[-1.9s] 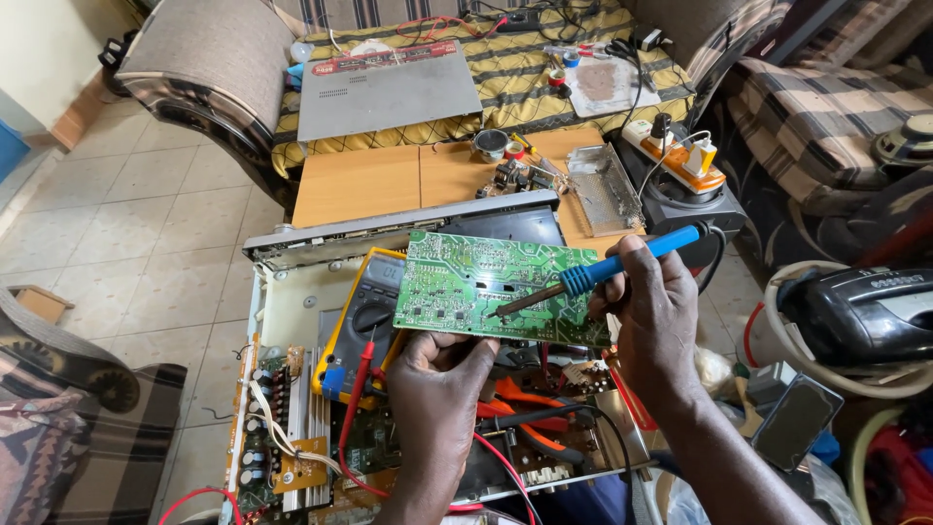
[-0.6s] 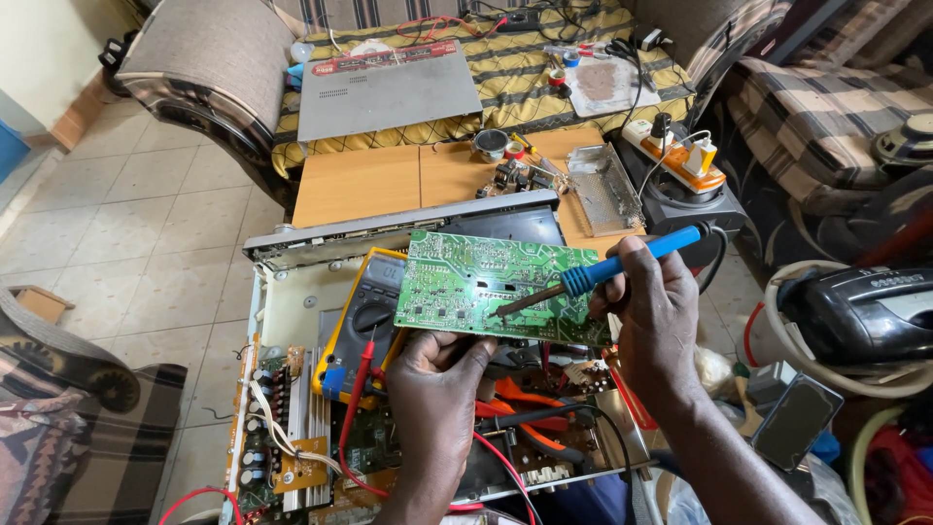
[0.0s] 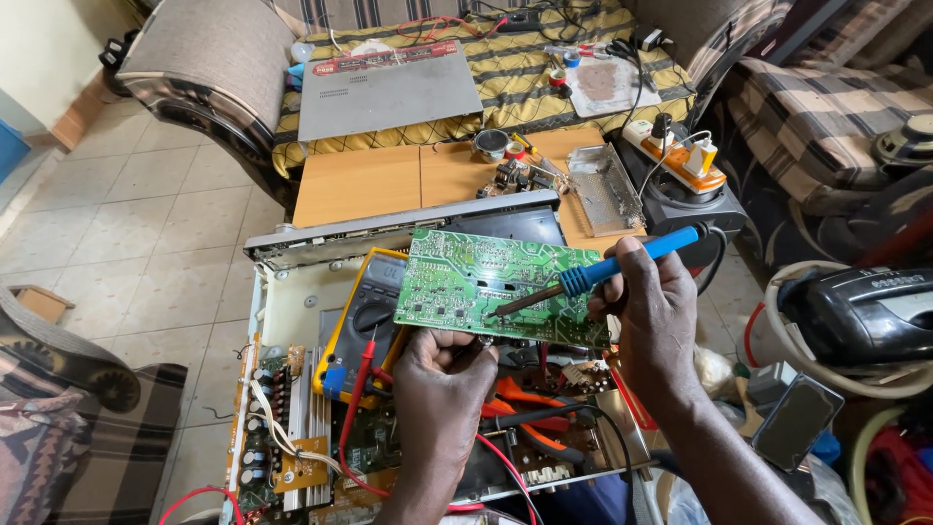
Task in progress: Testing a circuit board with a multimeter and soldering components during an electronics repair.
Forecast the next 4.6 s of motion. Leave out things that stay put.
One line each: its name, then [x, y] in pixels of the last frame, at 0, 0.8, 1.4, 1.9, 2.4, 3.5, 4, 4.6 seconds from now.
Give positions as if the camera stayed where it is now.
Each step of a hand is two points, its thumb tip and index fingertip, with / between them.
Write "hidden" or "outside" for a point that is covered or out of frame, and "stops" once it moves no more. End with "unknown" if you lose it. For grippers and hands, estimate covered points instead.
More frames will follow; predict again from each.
blue soldering iron: [598, 271] [607, 269] [619, 265] [622, 270] [625, 272] [627, 272] [627, 272] [672, 224]
small black electronic component: hidden [481, 354] [477, 351] [474, 352] [459, 354] [463, 357] [467, 351] [467, 350]
left hand: [494, 348]/[473, 345] [485, 368]/[481, 350] [484, 365]/[481, 345] [483, 370]/[474, 340] [460, 369]/[453, 344] [466, 369]/[462, 348] stops
right hand: [628, 245]/[617, 266] [639, 244]/[629, 267] [655, 240]/[643, 258] [659, 247]/[646, 264] [658, 252]/[645, 268] [660, 253]/[643, 261] [657, 255]/[648, 270] [712, 237]/[699, 245]

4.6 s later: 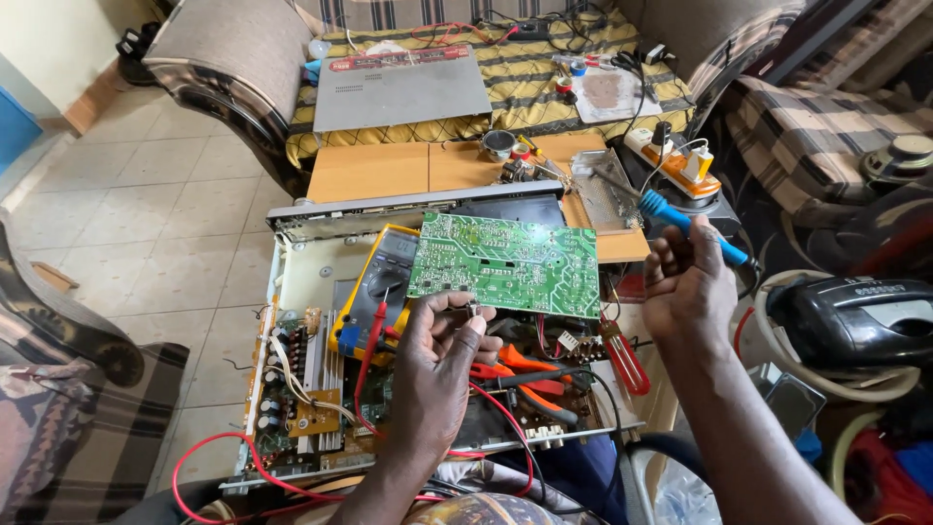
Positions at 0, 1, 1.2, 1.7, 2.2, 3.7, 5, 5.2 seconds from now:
green and brown circuit board: [504, 265] [504, 265] [504, 265] [504, 265] [504, 265] [505, 267] [497, 228] [491, 228]
blue soldering iron: [665, 210] [619, 194] [616, 191] [604, 190] [606, 195] [611, 201] stops
small black electronic component: [474, 309] [471, 292] [469, 294] [471, 312] [468, 327] [483, 318] hidden hidden
left hand: [473, 322]/[471, 303] [470, 304]/[470, 294] [469, 304]/[466, 293] [475, 321]/[468, 308] [474, 334]/[461, 324] [490, 327]/[485, 314] [443, 290]/[433, 266] [446, 253]/[448, 287]
right hand: [701, 221]/[689, 229] [641, 218]/[625, 212] [634, 216]/[620, 210] [626, 214]/[608, 205] [621, 218]/[606, 209] [533, 334]/[530, 206] [570, 213]/[487, 238] [550, 224]/[463, 253]

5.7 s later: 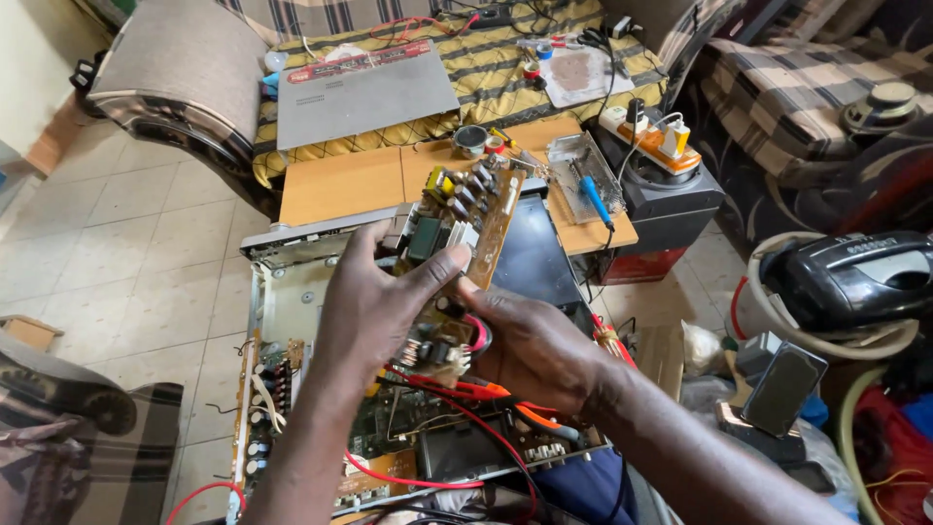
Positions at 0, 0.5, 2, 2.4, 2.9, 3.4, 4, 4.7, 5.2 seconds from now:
green and brown circuit board: [459, 255] [475, 265] [480, 277] [478, 278] [477, 281] [490, 269] [495, 271] [471, 279] [471, 279]
red multimeter probe: [361, 359] [361, 359] [361, 359] [361, 359] [361, 359] [361, 359] [361, 359] [361, 359] [336, 359]
left hand: [469, 248]/[381, 222] [488, 249]/[438, 225] [475, 273]/[485, 233] [480, 271]/[487, 235] [479, 274]/[489, 235] [497, 290]/[511, 226] [492, 307]/[506, 235] [341, 324]/[331, 352] [342, 401]/[333, 383]
right hand: [462, 281]/[429, 288] [464, 280]/[435, 291] [435, 315]/[446, 317] [436, 317]/[453, 321] [438, 319]/[459, 325] [429, 347]/[418, 338] [403, 478]/[406, 471] [497, 291]/[505, 313] [481, 352]/[484, 348]

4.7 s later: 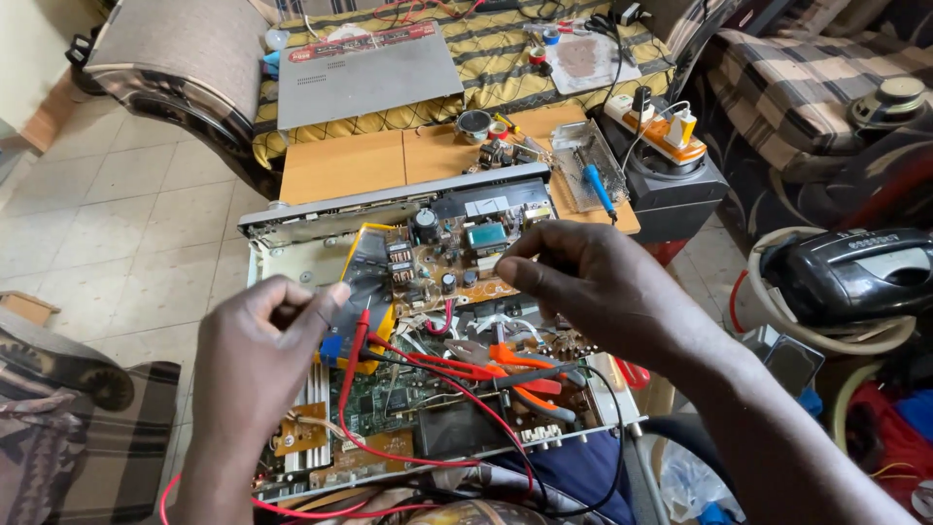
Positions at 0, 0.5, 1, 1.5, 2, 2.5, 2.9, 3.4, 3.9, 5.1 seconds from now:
red multimeter probe: [359, 337] [335, 337] [354, 342] [380, 329] [418, 296] [476, 306] [478, 310] [480, 316] [483, 320] [382, 279]
black multimeter probe: [522, 378] [522, 378] [522, 378] [515, 379] [535, 274] [565, 291] [547, 299] stops
left hand: [343, 298]/[332, 325] [342, 376]/[334, 358] [349, 378]/[369, 339] [377, 375]/[418, 353] [422, 323]/[430, 355] [483, 318]/[478, 298] [480, 315]/[488, 303] [479, 312]/[482, 314] [486, 311]/[488, 307] [415, 299]/[417, 263]
right hand: [502, 268]/[510, 291] [483, 331]/[486, 328] [545, 302]/[555, 308] [536, 376]/[533, 379] [558, 258]/[508, 262] [534, 286]/[537, 266] [524, 304]/[535, 282] [526, 300]/[526, 277] [524, 304]/[526, 279] [528, 300]/[531, 292]

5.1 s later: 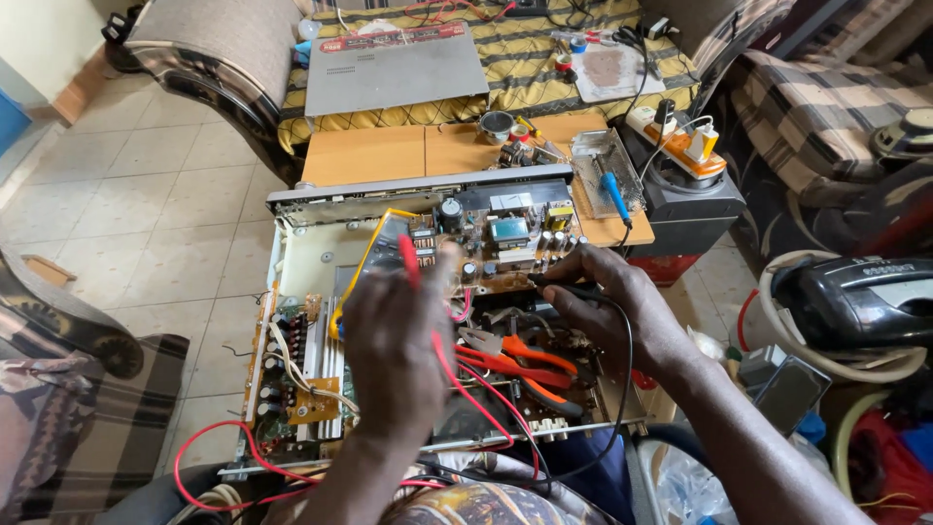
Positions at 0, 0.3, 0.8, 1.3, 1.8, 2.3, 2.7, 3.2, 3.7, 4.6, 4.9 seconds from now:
green and brown circuit board: [500, 245] [500, 245] [500, 245] [500, 245] [500, 245] [500, 245] [500, 245] [483, 267] [502, 240] [498, 252] [500, 251]
yellow multimeter: [379, 260] [390, 268] [387, 266] [367, 271] [361, 281] [360, 280] [376, 311] [383, 294] [371, 278] [356, 208] [364, 209]
red multimeter probe: [410, 260] [350, 254] [364, 275] [342, 271] [328, 286] [320, 286] [315, 266] [385, 280] [348, 275] [345, 205] [349, 208]
black multimeter probe: [563, 290] [565, 288] [565, 287] [572, 288] [576, 286] [588, 277] [568, 252] [523, 245] [552, 234] [537, 240] [542, 238]
left hand: [438, 283]/[446, 246] [411, 323]/[376, 251] [408, 315]/[357, 254] [384, 323]/[332, 259] [382, 317]/[331, 266] [375, 301]/[321, 265] [321, 283]/[308, 247] [410, 319]/[373, 258] [397, 305]/[344, 242] [388, 229]/[341, 173] [393, 225]/[343, 175]
right hand: [547, 293]/[549, 287] [545, 294]/[547, 273] [547, 297]/[549, 275] [552, 296]/[553, 276] [557, 293]/[559, 273] [565, 275]/[554, 272] [544, 252]/[540, 233] [495, 265]/[522, 225] [519, 244]/[544, 212] [509, 246]/[535, 220] [507, 232]/[537, 218]

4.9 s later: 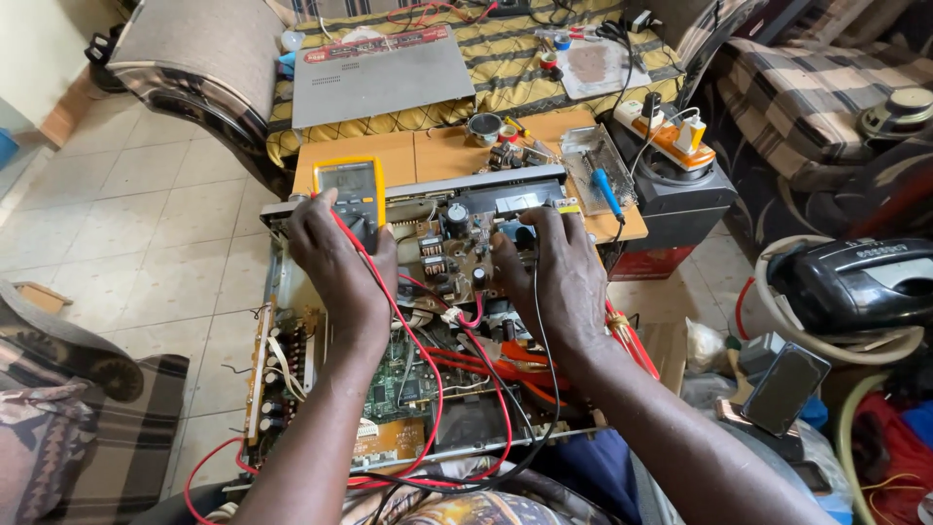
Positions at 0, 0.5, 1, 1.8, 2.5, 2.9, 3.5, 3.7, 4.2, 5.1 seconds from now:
red multimeter probe: [338, 222] [350, 255] [487, 298] [502, 300] [504, 303] stops
black multimeter probe: [532, 242] [554, 229] [590, 275] [580, 290] stops
left hand: [383, 236]/[330, 190] [352, 213]/[359, 207] [512, 299]/[505, 283] [517, 300]/[518, 283] [515, 301]/[512, 291] [515, 300]/[514, 292] stops
right hand: [497, 238]/[526, 222] [546, 225]/[541, 205] [569, 276]/[561, 261] [566, 298]/[564, 276] [556, 300]/[560, 283] stops

